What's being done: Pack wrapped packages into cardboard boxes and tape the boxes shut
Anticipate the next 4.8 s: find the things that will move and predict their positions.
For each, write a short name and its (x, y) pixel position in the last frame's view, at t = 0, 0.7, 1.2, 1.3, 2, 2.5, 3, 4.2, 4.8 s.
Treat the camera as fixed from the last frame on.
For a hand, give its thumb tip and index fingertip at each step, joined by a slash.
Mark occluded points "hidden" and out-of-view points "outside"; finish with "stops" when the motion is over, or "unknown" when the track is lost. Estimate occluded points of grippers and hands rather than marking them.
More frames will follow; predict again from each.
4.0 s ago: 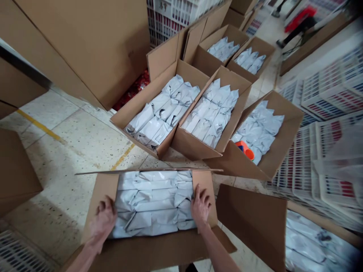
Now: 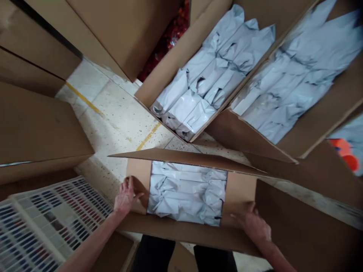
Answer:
long cardboard box of white packages: (188, 198) (185, 193) (185, 187) (185, 187) (191, 191) (190, 190) (197, 192) (197, 192) (187, 189)
left hand: (141, 191)/(132, 177) (147, 211)/(149, 196) (147, 192)/(142, 197) (147, 190)/(142, 195) (150, 189)/(150, 166) (149, 191)/(150, 166) unknown
right hand: (235, 211)/(247, 202) (229, 217)/(231, 211) unknown

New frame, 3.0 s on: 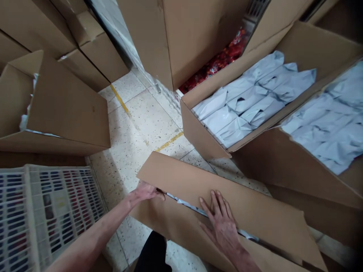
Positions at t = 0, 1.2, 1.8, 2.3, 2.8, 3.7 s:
long cardboard box of white packages: (218, 219) (225, 210) (202, 206) (187, 198) (187, 202) (194, 196)
right hand: (203, 217)/(201, 200) (205, 212)/(202, 200) (202, 205)/(200, 192) (173, 167)/(175, 161) (183, 197)/(183, 189) (185, 198)/(184, 194)

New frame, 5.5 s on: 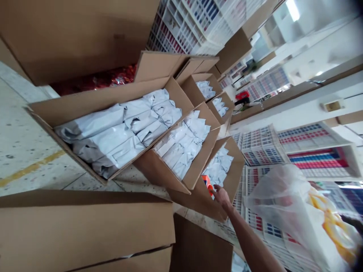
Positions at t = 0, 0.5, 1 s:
long cardboard box of white packages: (85, 238) (85, 238) outside
orange and blue tape dispenser: (209, 187) (220, 187) hidden
right hand: (210, 187)/(212, 188) (225, 186)/(224, 191) unknown

